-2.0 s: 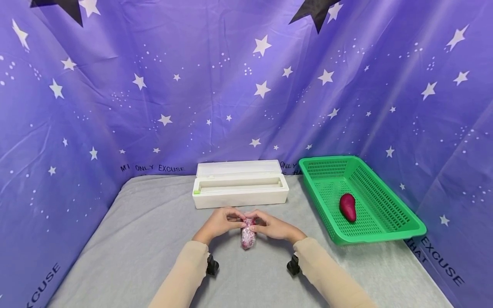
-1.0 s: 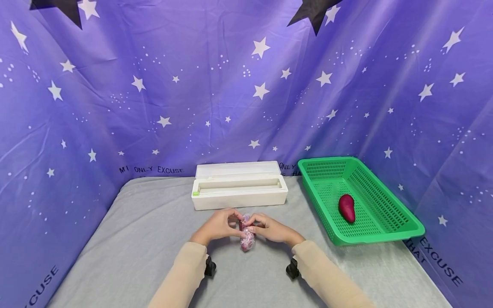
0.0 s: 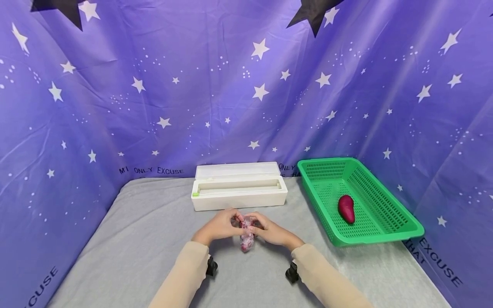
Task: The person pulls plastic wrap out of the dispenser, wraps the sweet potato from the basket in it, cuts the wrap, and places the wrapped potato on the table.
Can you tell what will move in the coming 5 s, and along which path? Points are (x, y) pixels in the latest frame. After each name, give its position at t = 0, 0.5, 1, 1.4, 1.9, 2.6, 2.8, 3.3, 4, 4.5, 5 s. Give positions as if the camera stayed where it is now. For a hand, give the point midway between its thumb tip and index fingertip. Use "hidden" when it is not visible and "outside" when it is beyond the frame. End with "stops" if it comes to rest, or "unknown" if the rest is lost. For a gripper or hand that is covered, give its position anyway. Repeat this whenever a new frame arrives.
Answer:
plastic-wrapped purple sweet potato: (247, 234) (247, 234) (248, 233) (248, 232) (248, 229) (248, 216) (247, 216) (246, 214) (242, 212) (233, 214) (216, 214)
left hand: (248, 229) (250, 231) (242, 234) (242, 231) (242, 233) (244, 216) (243, 214) (241, 212) (237, 209) (231, 217) (212, 218)
right hand: (249, 223) (253, 224) (261, 228) (260, 230) (261, 232) (259, 219) (258, 219) (254, 220) (248, 220) (238, 222) (226, 216)

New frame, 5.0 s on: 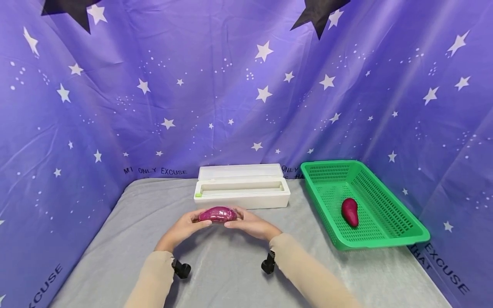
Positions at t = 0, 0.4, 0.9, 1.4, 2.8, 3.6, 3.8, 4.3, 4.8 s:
plastic-wrapped purple sweet potato: (218, 215) (205, 213) (190, 214) (174, 209) (168, 212) (169, 214) (163, 218) stops
left hand: (214, 218) (200, 219) (182, 218) (162, 214) (160, 215) (159, 216) (161, 215) (176, 199) (203, 195)
right hand: (228, 217) (219, 216) (205, 218) (189, 213) (185, 221) (190, 219) (192, 218) (211, 209) (248, 195)

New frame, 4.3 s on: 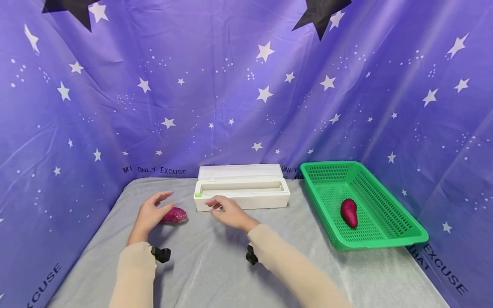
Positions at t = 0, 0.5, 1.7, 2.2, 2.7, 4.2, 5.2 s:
clear plastic wrap sheet: hidden hidden hidden (241, 190) (242, 184) (244, 175) (244, 169)
left hand: (176, 199) (203, 194) (212, 195) (212, 193) (211, 186) (209, 169) (206, 158)
right hand: (211, 208) (248, 194) (277, 191) (278, 190) (280, 184) (287, 168) (293, 156)

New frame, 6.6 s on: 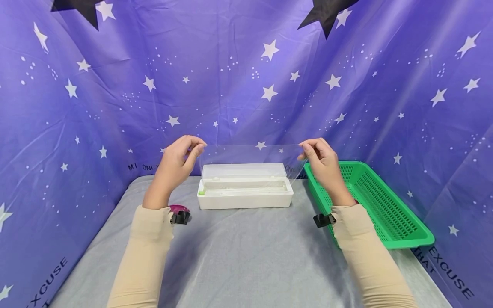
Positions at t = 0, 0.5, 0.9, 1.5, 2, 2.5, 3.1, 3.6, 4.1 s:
clear plastic wrap sheet: (250, 163) (251, 166) (251, 173) (251, 187) (252, 201) (251, 216) (251, 227) (251, 233) (252, 237)
left hand: (206, 147) (207, 152) (208, 160) (211, 174) (216, 197) (220, 222) (219, 253) (217, 264) (215, 272)
right hand: (306, 146) (308, 149) (307, 158) (302, 171) (299, 191) (292, 215) (291, 247) (293, 263) (293, 268)

